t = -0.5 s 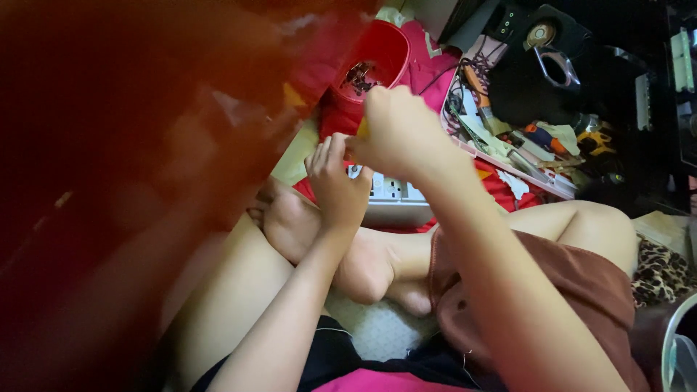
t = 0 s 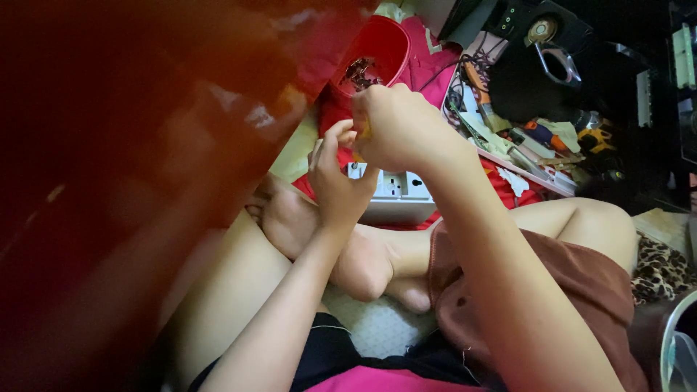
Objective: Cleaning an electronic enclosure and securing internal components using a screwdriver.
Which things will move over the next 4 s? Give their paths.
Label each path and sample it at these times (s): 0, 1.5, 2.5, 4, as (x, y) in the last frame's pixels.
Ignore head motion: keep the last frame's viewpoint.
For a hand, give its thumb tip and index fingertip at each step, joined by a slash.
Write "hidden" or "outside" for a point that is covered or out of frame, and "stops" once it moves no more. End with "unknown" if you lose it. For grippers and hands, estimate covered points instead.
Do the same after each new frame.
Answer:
grey plastic speaker enclosure: (394, 194) (417, 177) (422, 180) (430, 170)
yellow-handled screwdriver: (363, 134) (541, 188) (502, 190) (535, 192)
left hand: (376, 156)/(357, 126) (413, 204)/(401, 156) (402, 161)/(395, 165) (352, 136)/(390, 141)
right hand: (364, 149)/(363, 138) (564, 188)/(572, 193) (502, 189)/(509, 183) (441, 226)/(489, 153)

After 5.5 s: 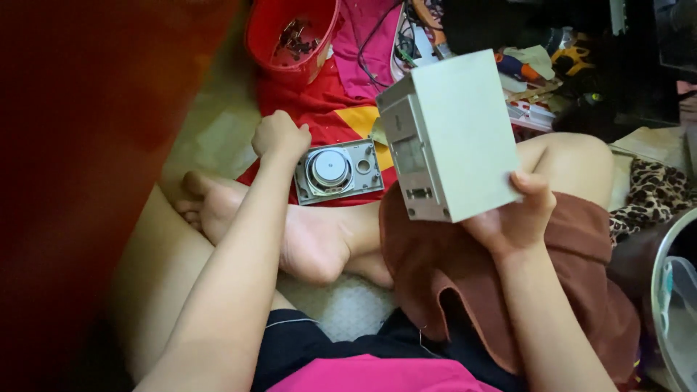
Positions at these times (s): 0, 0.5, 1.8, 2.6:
grey plastic speaker enclosure: (449, 136) (444, 128) (419, 136) (422, 140)
small screws: hidden hidden (267, 132) (282, 60)
left hand: (304, 131)/(288, 131) (294, 134)/(288, 135) (256, 117)/(267, 120) (279, 62)/(281, 65)
right hand: (520, 178)/(483, 122) (515, 167)/(468, 118) (482, 168)/(436, 128) (479, 177)/(438, 142)

